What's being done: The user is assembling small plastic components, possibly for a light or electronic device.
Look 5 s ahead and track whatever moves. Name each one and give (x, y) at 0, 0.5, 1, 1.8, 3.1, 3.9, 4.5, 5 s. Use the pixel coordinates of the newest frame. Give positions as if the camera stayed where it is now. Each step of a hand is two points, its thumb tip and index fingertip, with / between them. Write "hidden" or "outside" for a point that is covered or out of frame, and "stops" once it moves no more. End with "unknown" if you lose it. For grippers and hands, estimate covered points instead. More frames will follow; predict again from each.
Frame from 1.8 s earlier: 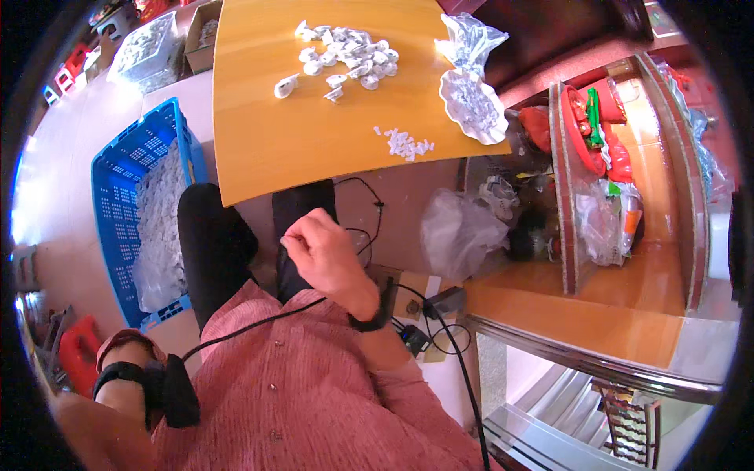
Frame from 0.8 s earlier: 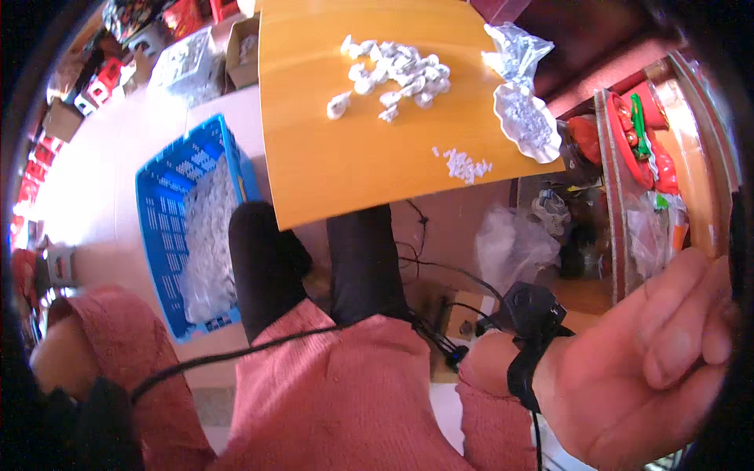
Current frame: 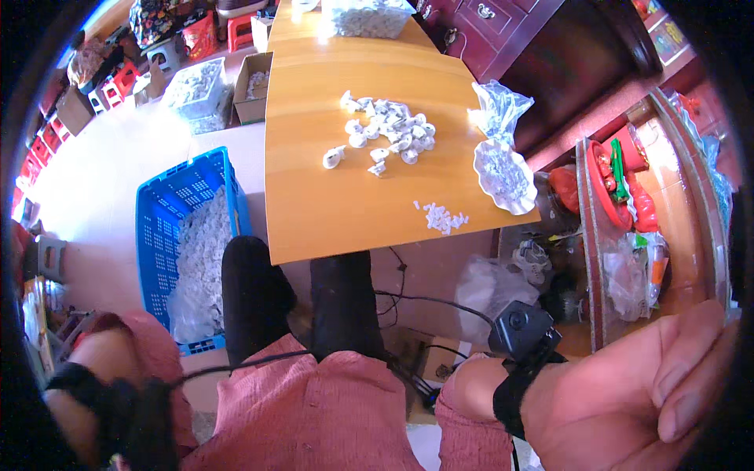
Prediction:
white round plastic component: (377, 168) (377, 168) (377, 168) (377, 168) (323, 235) (320, 237) (323, 237) (328, 231)
right hand: (689, 390)/(706, 372) (695, 363)/(717, 338) unknown

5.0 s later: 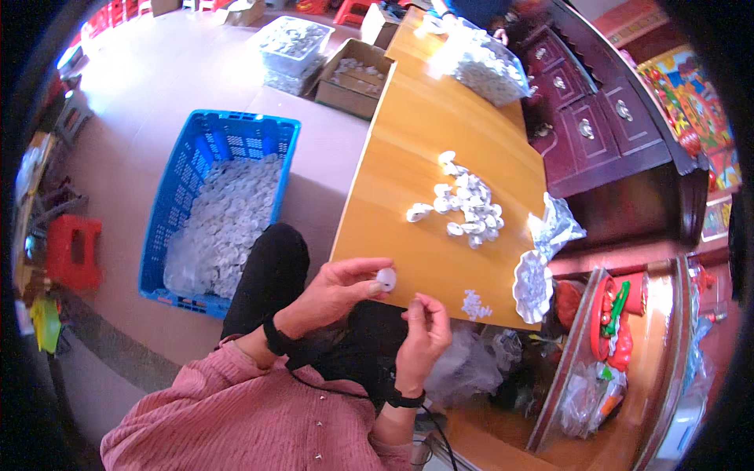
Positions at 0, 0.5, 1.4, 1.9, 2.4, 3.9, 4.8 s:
white round plastic component: (385, 279) (390, 287) (392, 288) (390, 291) (384, 296) (367, 278) (368, 277)
tiny white plastic pin: (416, 299) (404, 295) (395, 295) hidden hidden hidden hidden
left hand: (376, 283)/(387, 261) (379, 288)/(393, 270) (383, 301)/(395, 275) (380, 308)/(394, 279) (379, 311)/(389, 288) (364, 286)/(372, 266) (362, 284)/(370, 266)
right hand: (415, 302)/(416, 298) (407, 297)/(410, 293) (401, 296)/(402, 295) (397, 299)/(397, 301) (391, 302)/(393, 303) (457, 301)/(460, 292) (410, 309)/(428, 299)

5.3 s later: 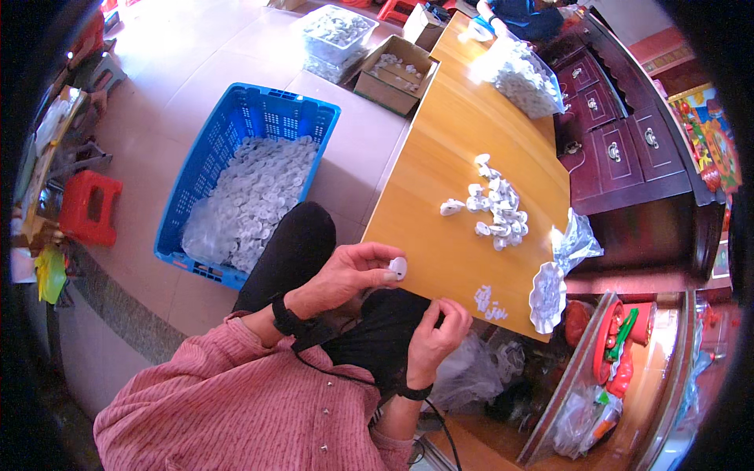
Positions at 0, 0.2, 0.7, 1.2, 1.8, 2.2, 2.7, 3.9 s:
white round plastic component: (398, 267) (400, 271) (403, 280) (403, 282) (396, 290) stops
tiny white plastic pin: hidden (433, 297) (414, 286) hidden hidden hidden hidden hidden
left hand: (393, 274)/(402, 258) (395, 280)/(406, 261) (396, 292)/(409, 273) (396, 297)/(410, 273) (392, 306)/(407, 286) stops
right hand: (436, 303)/(439, 305) (436, 302)/(434, 303) (418, 290)/(416, 294) (413, 290)/(412, 295) (407, 294)/(408, 300) (406, 296)/(407, 301) (409, 295)/(409, 299) (405, 294)/(402, 297)

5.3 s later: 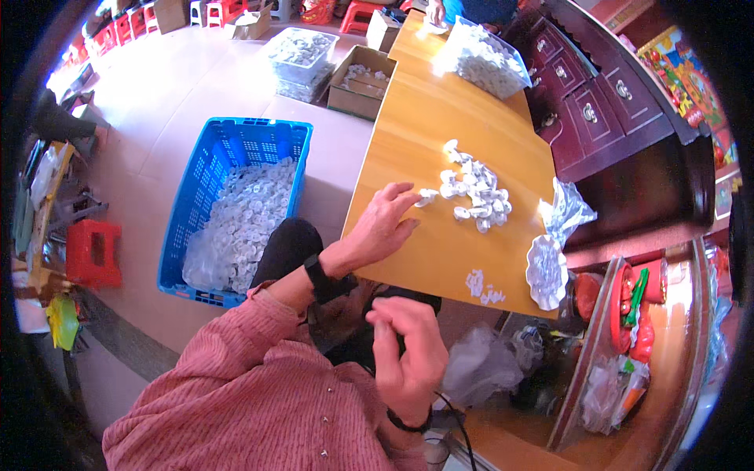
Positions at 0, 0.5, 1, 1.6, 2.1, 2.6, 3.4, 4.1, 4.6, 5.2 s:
white round plastic component: (421, 200) (421, 210) (413, 242) (411, 247) (410, 247) (410, 247) (409, 245) (396, 267) (403, 278) (401, 281)
tiny white plastic pin: hidden hidden hidden hidden hidden hidden (449, 289) (435, 287) (412, 288) hidden
left hand: (410, 220)/(417, 195) (419, 218)/(426, 203) (389, 240)/(393, 225) (407, 251)/(409, 238) (406, 253)/(409, 239) (406, 251)/(410, 240) (407, 247)/(408, 238) (396, 263)/(403, 254) (395, 278)/(408, 263) (391, 284)/(403, 271)
right hand: (383, 324)/(386, 307) outside (433, 376)/(430, 362) (468, 287)/(472, 280) (454, 286)/(459, 277) (452, 294)/(458, 283) (446, 302)/(452, 293) (436, 294)/(438, 293) (415, 290)/(417, 292) (406, 293)/(415, 295)

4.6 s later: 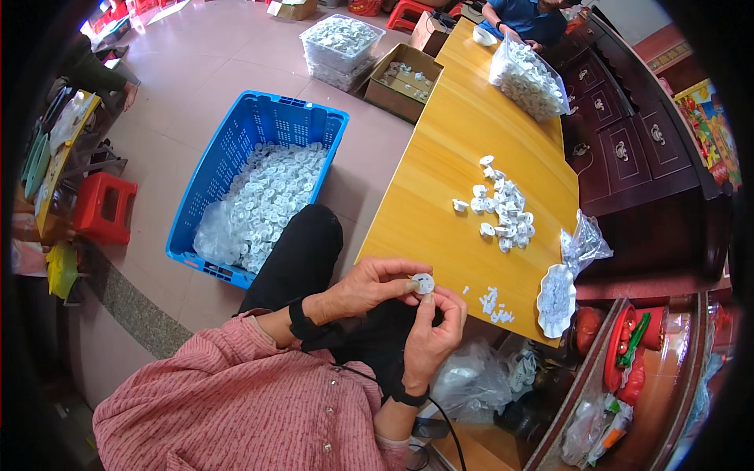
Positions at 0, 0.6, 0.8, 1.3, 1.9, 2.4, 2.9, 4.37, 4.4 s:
left hand: (414, 283)/(429, 269) (409, 287)/(422, 277) (409, 290)/(422, 279) (410, 293)/(422, 282) (408, 299)/(420, 285) (405, 291)/(417, 281) (405, 294)/(416, 282) (356, 205)/(359, 195) (365, 210)/(368, 200)
right hand: (431, 297)/(433, 300) (423, 299)/(430, 302) (423, 300)/(431, 304) (422, 302)/(429, 306) (416, 303)/(424, 303) (417, 301)/(421, 299) (414, 298)/(420, 298) (461, 310)/(464, 307) (463, 309)/(467, 305)

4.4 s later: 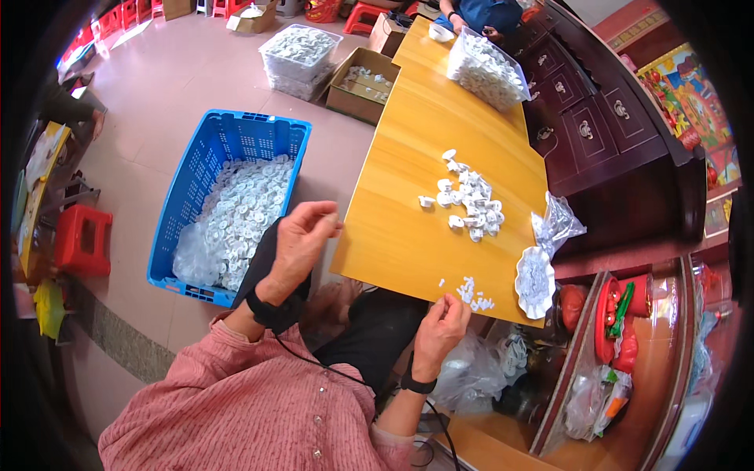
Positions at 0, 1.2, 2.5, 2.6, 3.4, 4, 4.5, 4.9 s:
white round plastic component: (426, 201) hidden (405, 266) (405, 266) (405, 268) (404, 271) (403, 275) (403, 269)
left hand: (333, 217)/(335, 207) (420, 233)/(422, 230) (399, 276)/(413, 257) (398, 276)/(413, 258) (398, 278)/(413, 263) (397, 281)/(412, 265) (400, 287)/(413, 273) (399, 277)/(411, 261)
right hand: (441, 302)/(445, 298) (429, 302)/(432, 299) (413, 288)/(431, 276) (413, 288)/(431, 276) (410, 285)/(428, 274) (410, 286)/(427, 275) (411, 285)/(428, 271) (418, 282)/(419, 280)

